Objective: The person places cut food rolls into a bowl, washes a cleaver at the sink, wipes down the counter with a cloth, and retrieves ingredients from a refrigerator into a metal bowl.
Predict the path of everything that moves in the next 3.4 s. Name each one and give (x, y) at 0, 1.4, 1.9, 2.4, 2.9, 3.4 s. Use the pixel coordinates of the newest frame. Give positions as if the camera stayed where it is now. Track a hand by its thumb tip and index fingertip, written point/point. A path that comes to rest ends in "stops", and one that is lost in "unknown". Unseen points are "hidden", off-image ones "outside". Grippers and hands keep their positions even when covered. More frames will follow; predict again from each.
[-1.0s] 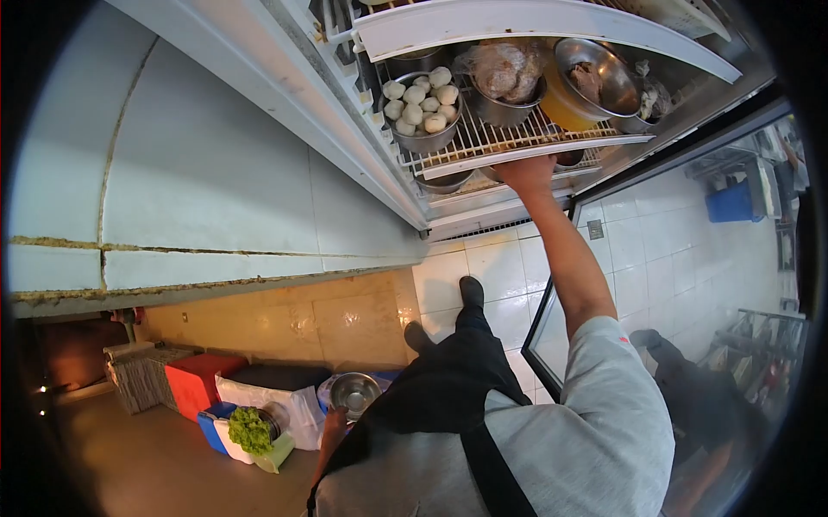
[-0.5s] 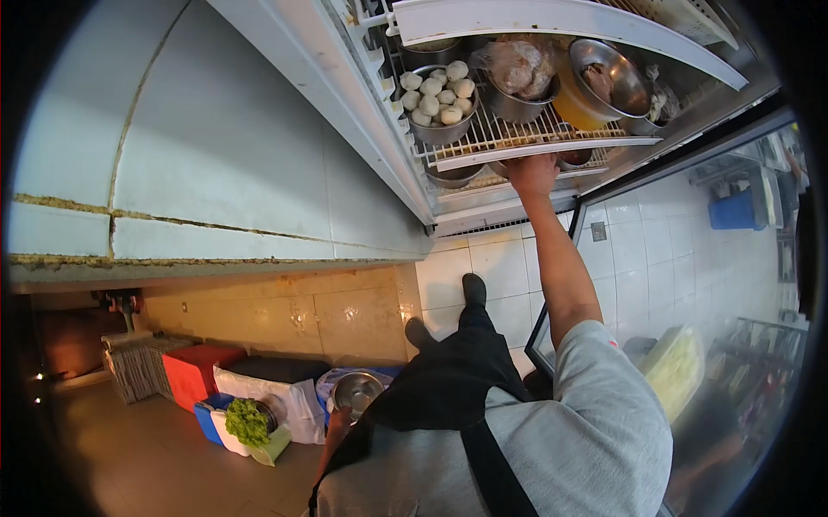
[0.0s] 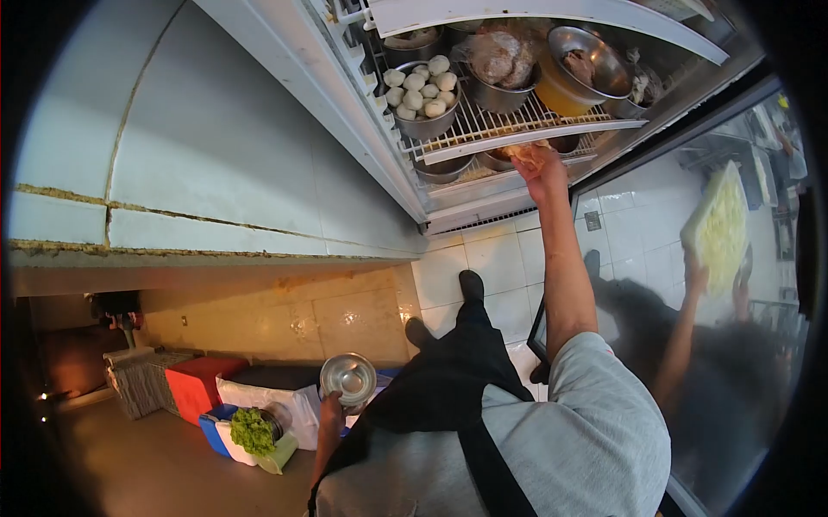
small steel bowl: (348, 380) (378, 334) (370, 333) stops
pale piece of chicken: (523, 154) (387, 337) (380, 334) stops
left hand: (341, 391)/(344, 389) (357, 339)/(370, 337) (351, 340)/(365, 337) stops
right hand: (533, 147)/(534, 142) (491, 136)/(489, 117) (537, 121)/(533, 116) (516, 140)/(521, 126) (531, 143)/(530, 139) (513, 144)/(523, 133)

